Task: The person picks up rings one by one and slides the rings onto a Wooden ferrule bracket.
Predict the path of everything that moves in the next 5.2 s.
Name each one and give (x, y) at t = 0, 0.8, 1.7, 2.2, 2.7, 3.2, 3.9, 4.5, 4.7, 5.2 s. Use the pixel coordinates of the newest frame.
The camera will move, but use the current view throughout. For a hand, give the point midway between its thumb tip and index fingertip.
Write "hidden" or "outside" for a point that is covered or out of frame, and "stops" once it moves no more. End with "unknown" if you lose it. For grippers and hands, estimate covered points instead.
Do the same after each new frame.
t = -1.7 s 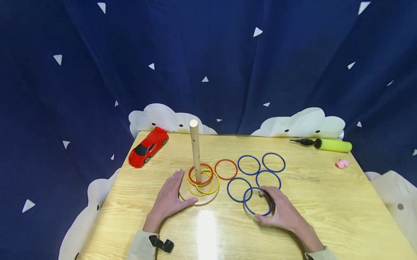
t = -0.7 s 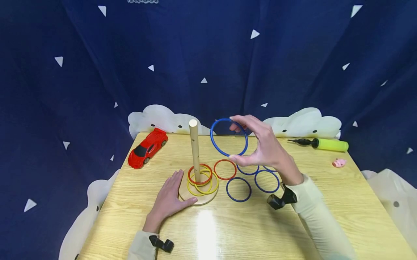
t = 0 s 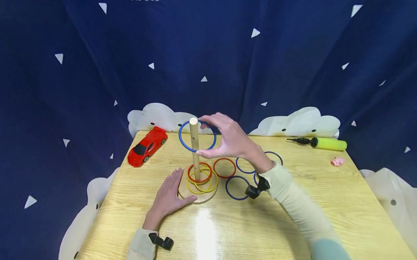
blue plastic ring: (197, 136) (197, 182) (195, 186) stops
blue plastic ring: (265, 180) (265, 180) (265, 180) (265, 180) (265, 180) (266, 179) (265, 182) (263, 184) (264, 183) (264, 155)
right hand: (201, 138) (198, 182) (204, 188) (236, 181) (267, 180) (270, 181) (269, 184) (266, 184) (267, 183) (267, 157)

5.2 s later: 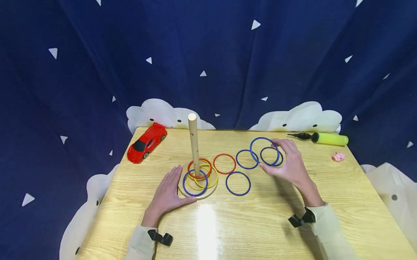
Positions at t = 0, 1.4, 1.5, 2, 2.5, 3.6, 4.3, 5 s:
blue plastic ring: (265, 152) (200, 140) (201, 144) (202, 165) (203, 171) stops
right hand: (268, 153) (205, 141) (206, 145) (205, 164) (206, 170) (244, 161) (275, 155) (272, 160)

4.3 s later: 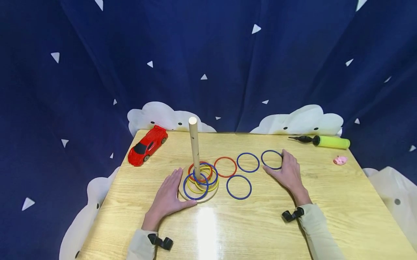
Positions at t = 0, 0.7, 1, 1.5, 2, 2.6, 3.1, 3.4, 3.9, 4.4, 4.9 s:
blue plastic ring: (273, 160) (272, 162) (273, 161) (270, 156) (262, 141) (228, 121) (198, 136) (199, 150) (201, 170) (195, 179) (192, 181)
right hand: (276, 158) (273, 163) (273, 161) (272, 156) (264, 142) (229, 121) (201, 135) (202, 149) (202, 168) (196, 180) (218, 179)

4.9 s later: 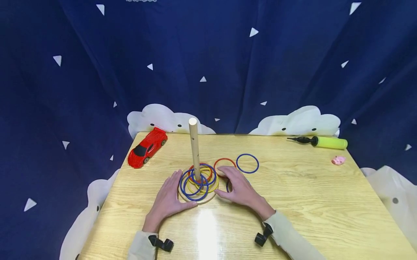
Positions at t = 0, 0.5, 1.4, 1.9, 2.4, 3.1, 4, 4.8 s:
blue plastic ring: (237, 188) (237, 188) (238, 192) (240, 190) (238, 165) (231, 128) (201, 132) (204, 163)
right hand: (218, 179) (241, 187) (241, 192) (242, 191) (241, 165) (234, 129) (206, 132) (207, 163)

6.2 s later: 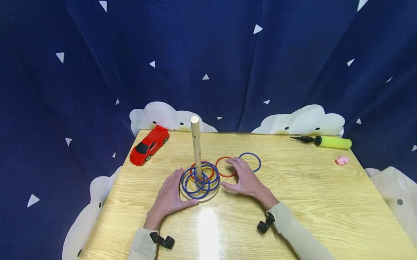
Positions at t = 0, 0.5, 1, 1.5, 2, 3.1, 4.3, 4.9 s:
blue plastic ring: (250, 162) (250, 162) (249, 162) (249, 164) (251, 155) (237, 121) (202, 141) (202, 164)
right hand: (226, 172) (248, 163) (252, 163) (251, 166) (254, 157) (240, 122) (206, 142) (205, 164)

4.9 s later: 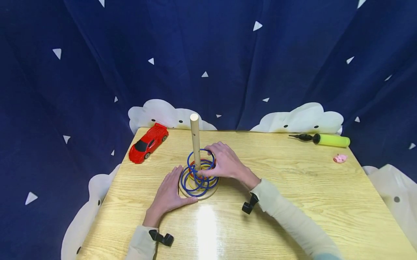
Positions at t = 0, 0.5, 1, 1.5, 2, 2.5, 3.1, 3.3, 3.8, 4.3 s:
blue plastic ring: (201, 162) (198, 170) (198, 170) (198, 170) (198, 170) hidden hidden hidden hidden hidden
red plastic ring: (225, 164) (225, 164) (225, 164) (226, 164) (229, 163) (236, 145) (225, 118) (216, 116) (199, 138) (199, 165)
right hand: (204, 162) (216, 157) (225, 159) (227, 164) (230, 164) (237, 145) (226, 117) (215, 116) (200, 139) (199, 165)

